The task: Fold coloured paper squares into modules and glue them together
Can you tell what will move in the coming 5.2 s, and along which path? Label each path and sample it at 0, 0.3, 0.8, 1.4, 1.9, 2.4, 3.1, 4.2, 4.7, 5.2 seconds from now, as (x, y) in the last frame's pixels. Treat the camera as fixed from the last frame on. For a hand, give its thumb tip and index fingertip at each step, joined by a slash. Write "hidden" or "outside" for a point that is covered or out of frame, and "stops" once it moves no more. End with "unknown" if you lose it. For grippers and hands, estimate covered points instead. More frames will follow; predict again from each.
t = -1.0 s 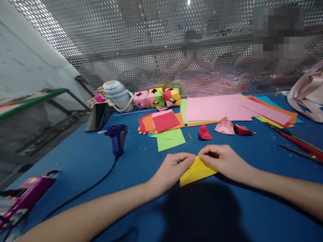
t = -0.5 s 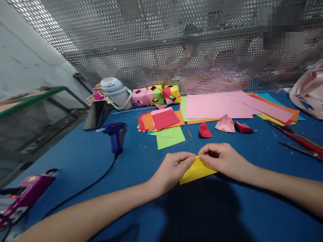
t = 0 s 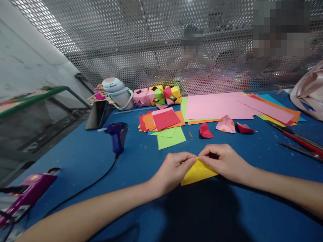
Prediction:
yellow folded paper module: (198, 171) (200, 172) (199, 178) (200, 167) (198, 176) (200, 173) (197, 177) (198, 166) (200, 172) (197, 164)
left hand: (195, 159)/(201, 162) (196, 159)/(201, 161) (195, 161)/(197, 168) (186, 163)/(197, 157) (197, 161)/(200, 166) (193, 161)/(197, 162) (195, 162)/(193, 166) (192, 160)/(188, 160) (193, 163)/(188, 162) (193, 161)/(186, 160)
right hand: (201, 158)/(200, 163) (203, 157)/(202, 162) (201, 159)/(201, 165) (205, 153)/(204, 159) (202, 159)/(201, 165) (205, 158)/(205, 163) (200, 159)/(198, 161) (200, 159)/(200, 155) (202, 158)/(201, 160) (202, 156)/(200, 151)

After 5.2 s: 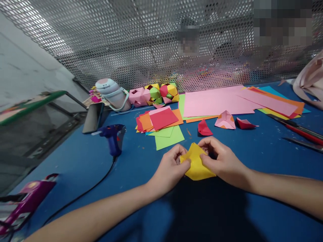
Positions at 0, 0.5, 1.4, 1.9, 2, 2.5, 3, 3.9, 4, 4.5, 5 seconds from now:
yellow folded paper module: (196, 164) (199, 170) (200, 171) (200, 172) (199, 173) (199, 171) (199, 170) (199, 170) (200, 170) (199, 164) (199, 163)
left hand: (192, 161)/(184, 160) (196, 162)/(188, 160) (196, 161)/(189, 161) (198, 159)/(190, 159) (198, 160)/(192, 158) (195, 158)/(188, 160) (195, 158)/(190, 160) (196, 157)/(194, 159) (196, 156)/(195, 159) stops
right hand: (201, 155)/(198, 150) (200, 155)/(199, 155) (200, 152)/(199, 147) (202, 159)/(203, 161) (205, 160)/(204, 163) (206, 157)/(206, 161) (201, 158)/(200, 160) (199, 154)/(199, 158) (200, 153)/(200, 159) (199, 151)/(200, 155) (199, 150)/(201, 155)

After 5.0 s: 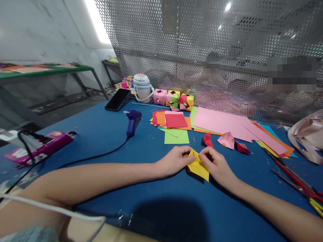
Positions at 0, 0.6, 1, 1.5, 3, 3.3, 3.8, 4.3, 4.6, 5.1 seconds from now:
yellow folded paper module: (198, 165) (196, 166) (197, 165) (196, 166) (198, 172) (199, 165) (197, 162) (195, 164) stops
left hand: (198, 158)/(198, 160) (197, 155)/(197, 159) (196, 158)/(197, 161) (195, 157)/(197, 162) (194, 164)/(194, 166) (197, 160)/(196, 158) (199, 161)/(192, 158) (196, 163)/(193, 160) (197, 161)/(196, 163) (195, 158)/(199, 162)
right hand: (201, 155)/(201, 160) (200, 156)/(200, 163) (200, 156)/(201, 164) (198, 158)/(199, 165) (202, 166)/(200, 168) (205, 159)/(203, 161) (204, 154)/(203, 156) (200, 160)/(202, 158) (204, 160)/(201, 161) (202, 159)/(200, 158)

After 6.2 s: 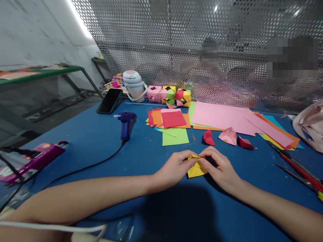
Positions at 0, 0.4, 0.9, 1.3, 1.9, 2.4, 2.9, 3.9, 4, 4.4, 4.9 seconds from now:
left hand: (198, 159)/(201, 163) (201, 161)/(202, 163) (200, 160)/(203, 164) (200, 160)/(203, 164) (195, 154)/(199, 157) (196, 154)/(197, 158) (196, 155)/(195, 154) (200, 155)/(200, 164) (200, 156)/(200, 164) (200, 157)/(200, 166) (199, 159)/(196, 170)

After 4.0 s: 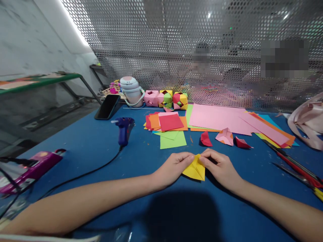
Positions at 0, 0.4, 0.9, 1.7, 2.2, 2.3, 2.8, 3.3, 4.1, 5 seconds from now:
yellow folded paper module: (196, 168) (196, 170) (196, 172) (197, 174) (195, 176) (195, 176) (195, 174) (191, 157) (190, 153) (195, 154)
red folded paper module: (205, 139) (205, 139) (205, 139) (205, 139) (205, 139) (205, 139) (205, 139) (205, 139) (191, 167) (197, 159)
left hand: (196, 157)/(197, 166) (196, 159)/(198, 168) (196, 161)/(193, 172) (197, 168)/(198, 170) (192, 171)/(197, 171) (193, 171)/(198, 170) (193, 167)/(195, 169) (190, 155)/(194, 153) (193, 154)/(192, 152) (195, 156)/(192, 151)
right hand: (200, 158)/(200, 163) (200, 159)/(200, 165) (199, 161)/(198, 166) (200, 162)/(196, 166) (199, 165)/(195, 168) (200, 165)/(195, 168) (202, 163)/(195, 160) (207, 141)/(205, 130) (195, 157)/(195, 159) (202, 152)/(204, 156)

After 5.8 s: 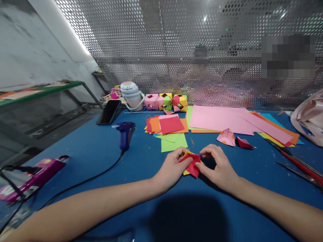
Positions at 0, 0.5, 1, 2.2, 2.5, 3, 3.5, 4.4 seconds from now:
yellow folded paper module: (189, 161) (190, 165) (193, 169) (193, 168) (192, 163) (193, 169) (192, 158) (191, 156)
red folded paper module: (192, 165) (194, 169) (196, 173) (195, 173) (191, 165) (195, 170) (191, 161) (190, 161)
left hand: (194, 158)/(193, 157) (197, 163)/(193, 163) (196, 161)/(200, 165) (197, 164)/(197, 164) (192, 158)/(192, 159) (192, 164)/(194, 164) (191, 156)/(188, 155) (191, 156)/(185, 155)
right hand: (198, 162)/(200, 158) (201, 160)/(203, 166) (200, 160)/(203, 167) (200, 160)/(204, 168) (202, 158)/(204, 165) (200, 162)/(200, 167) (200, 156)/(203, 162) (197, 158)/(197, 160)

